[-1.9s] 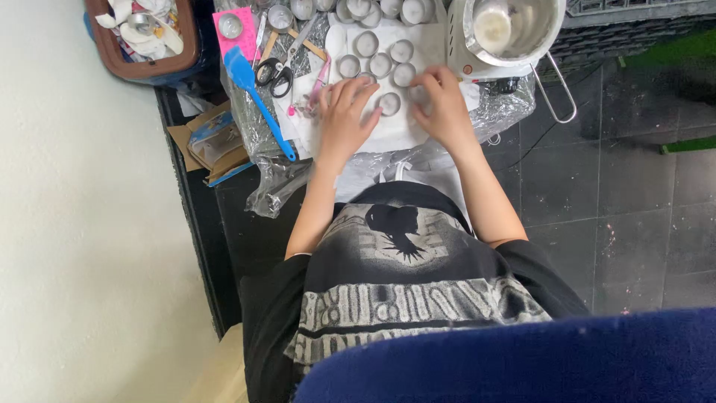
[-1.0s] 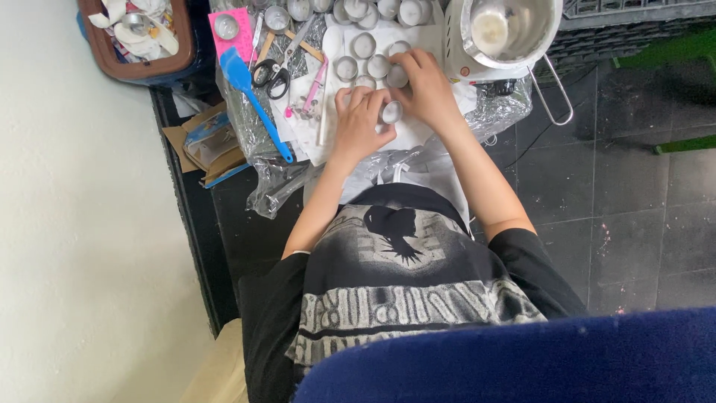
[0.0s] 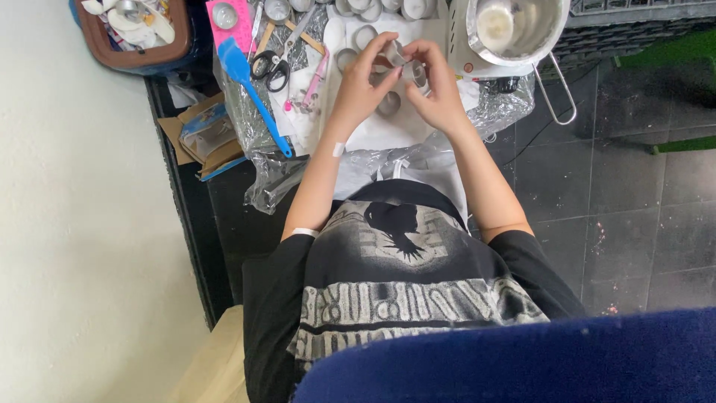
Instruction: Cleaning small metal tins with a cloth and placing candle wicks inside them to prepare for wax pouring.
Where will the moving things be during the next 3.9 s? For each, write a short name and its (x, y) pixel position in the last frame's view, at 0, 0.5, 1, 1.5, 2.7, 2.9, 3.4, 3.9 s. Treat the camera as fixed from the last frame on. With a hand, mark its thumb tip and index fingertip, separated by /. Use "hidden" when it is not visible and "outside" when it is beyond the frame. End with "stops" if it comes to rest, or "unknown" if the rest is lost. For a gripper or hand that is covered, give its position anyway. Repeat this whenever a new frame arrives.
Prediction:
small round metal tin: (393, 53) (334, 53) (349, 43) (349, 40) (355, 41) (351, 41) (354, 52) hidden
small round metal tin: (381, 63) (380, 65) (384, 64) (384, 64) (387, 72) (387, 73) (398, 85) (398, 85)
small round metal tin: (416, 74) hidden hidden hidden hidden hidden (412, 102) (412, 102)
left hand: (399, 73)/(394, 35) (347, 63)/(329, 37) (359, 55)/(345, 28) (360, 52)/(346, 25) (368, 86)/(356, 29) (368, 82)/(355, 30) (362, 66)/(362, 43) (381, 87)/(372, 56)
right hand: (410, 85)/(409, 50) (383, 86)/(377, 53) (386, 79)/(387, 52) (385, 78)/(386, 50) (382, 83)/(376, 63) (382, 77)/(379, 55) (400, 58)/(393, 42) (380, 49)/(368, 24)

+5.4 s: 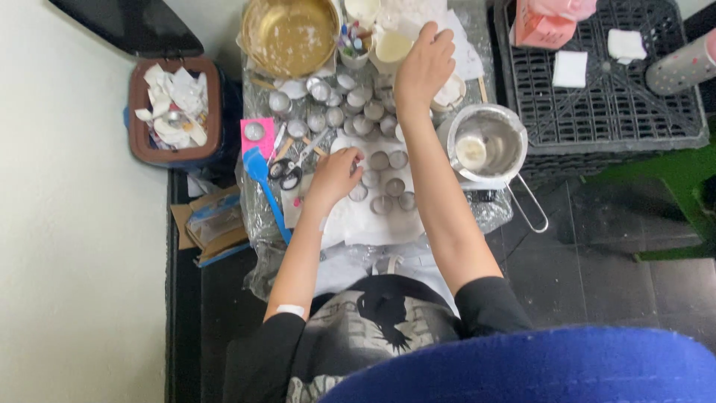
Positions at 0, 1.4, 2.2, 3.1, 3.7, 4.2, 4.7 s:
small round metal tin: (358, 191) (376, 160) (380, 155) (377, 160) stops
left hand: (361, 169)/(359, 159) (365, 162)/(373, 144) (381, 169)/(373, 142) (381, 172)/(370, 144) (378, 179)/(376, 145) (379, 177)/(376, 145) (373, 173)/(376, 147)
right hand: (421, 43)/(428, 33) (389, 157)/(388, 144) (395, 163)/(398, 149) (389, 171)/(392, 161) (390, 164)/(387, 146) stops

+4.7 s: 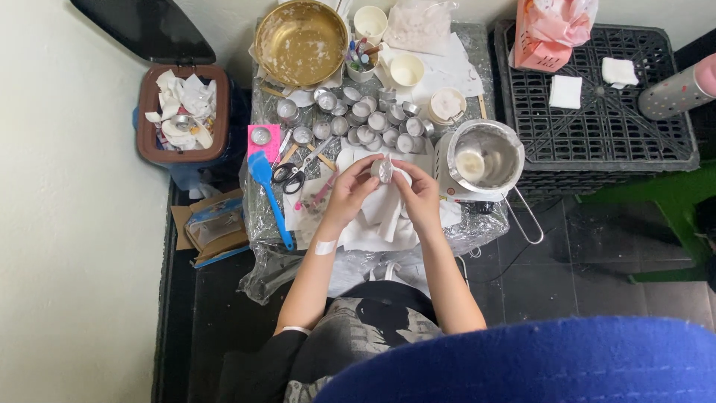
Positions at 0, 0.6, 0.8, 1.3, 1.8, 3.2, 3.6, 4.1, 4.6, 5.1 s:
white wiping cloth: (387, 208) (383, 204) (382, 201) (379, 206) (381, 214) (404, 202) (403, 204) (395, 203) stops
small round metal tin: (383, 170) (383, 175) (380, 168) (381, 170) (376, 172) hidden hidden (350, 168) stops
small round metal tin: hidden hidden hidden hidden hidden (372, 183) (374, 175) (388, 180) (377, 178) (382, 179)
left hand: (377, 181)/(380, 156) (390, 187)/(389, 161) (385, 177)/(376, 154) (386, 180)/(371, 163) (386, 181)/(371, 167) (378, 197)/(368, 174) (375, 189)/(377, 163) (385, 191)/(383, 171) (379, 192)/(377, 166) (380, 195)/(383, 165)
right hand: (393, 176)/(392, 162) (393, 178)/(397, 159) (392, 184)/(395, 170) (392, 183)/(395, 171) (390, 183)/(393, 175) (417, 188)/(422, 173) (419, 186)/(421, 172) (386, 197)/(395, 167) (392, 193)/(390, 176) (408, 193)/(391, 183)

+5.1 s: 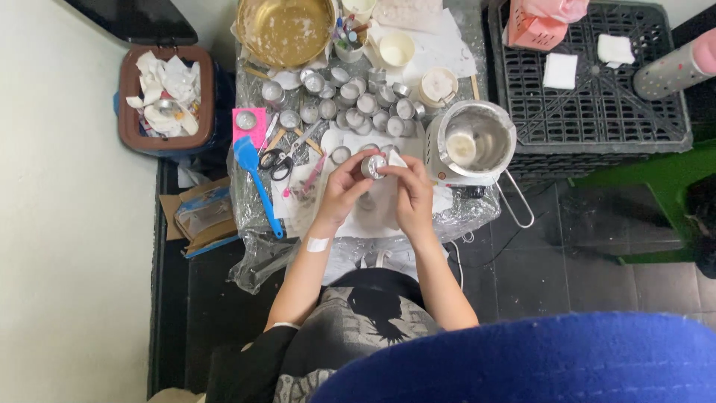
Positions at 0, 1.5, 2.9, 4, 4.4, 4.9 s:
white wiping cloth: (388, 188) (385, 184) (374, 182) (381, 204) (397, 226) (393, 225)
small round metal tin: (374, 166) (380, 176) (369, 167) (375, 178) (359, 162) hidden
left hand: (371, 183)/(375, 151) (380, 194)/(376, 166) (370, 179)/(363, 154) (379, 190)/(363, 147) (365, 172)/(358, 151) (377, 175)/(365, 144)
right hand: (400, 180)/(383, 170) (389, 182)/(383, 166) (377, 186)/(378, 164) (391, 186)/(392, 176) (397, 201)/(392, 192) (408, 195)/(406, 188)

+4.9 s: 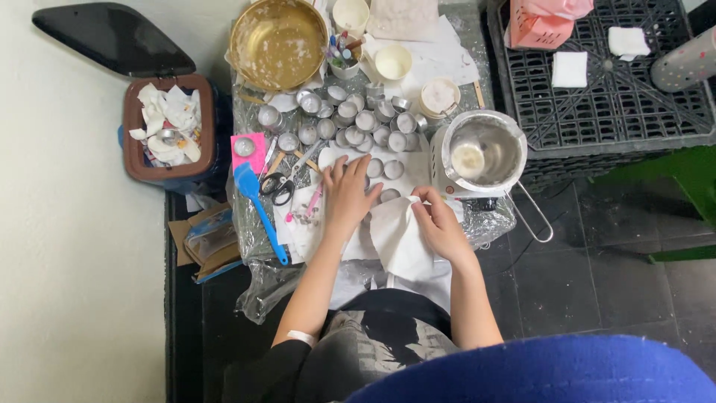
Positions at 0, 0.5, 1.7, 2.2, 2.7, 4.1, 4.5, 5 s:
white wiping cloth: (401, 237) (388, 214) (390, 190) (396, 191) (393, 198) (408, 192) (409, 181) (403, 183)
small round metal tin: (373, 168) (365, 178) (375, 194) (381, 193) (382, 195) (387, 186) (387, 180) (372, 181)
left hand: (382, 187)/(367, 157) (364, 190)/(361, 161) (382, 209)/(377, 178) (386, 207)/(378, 179) (389, 208)/(377, 180) (388, 203)/(384, 175) (394, 196)/(379, 168) (387, 189)/(370, 165)
right hand: (414, 206)/(412, 199) (398, 202)/(405, 186) (390, 204)/(384, 190) (403, 192)/(401, 187) (402, 210)/(389, 190) (402, 197)/(408, 178) (406, 189)/(414, 176) (410, 187)/(415, 176)

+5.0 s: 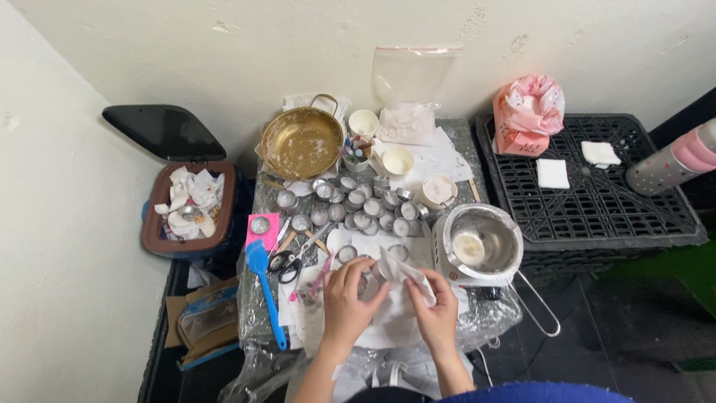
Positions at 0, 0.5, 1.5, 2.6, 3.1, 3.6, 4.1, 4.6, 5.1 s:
white wiping cloth: (403, 280) (394, 298) (405, 302) (398, 317) (395, 287) (394, 297) (390, 317) (400, 318) (423, 328)
small round metal tin: (373, 276) (377, 292) (376, 278) hidden hidden hidden hidden hidden hidden
small round metal tin: hidden hidden hidden hidden (360, 271) (374, 278) (372, 283) (375, 286) (375, 289)
left hand: (387, 285)/(371, 261) (386, 303)/(373, 282) (381, 295)/(375, 267) (399, 277)/(394, 253) (363, 282)/(355, 259) (364, 285)/(372, 264) (359, 282)/(371, 272) (372, 288)/(377, 274) (361, 286)/(379, 279)
right hand: (410, 285)/(414, 274) (398, 303)/(394, 286) (428, 290)/(426, 283) (420, 301)/(414, 297) (423, 284)/(429, 275) (414, 286)/(409, 272) (380, 297)/(382, 287) (388, 294)/(387, 288) (422, 290)/(424, 282)

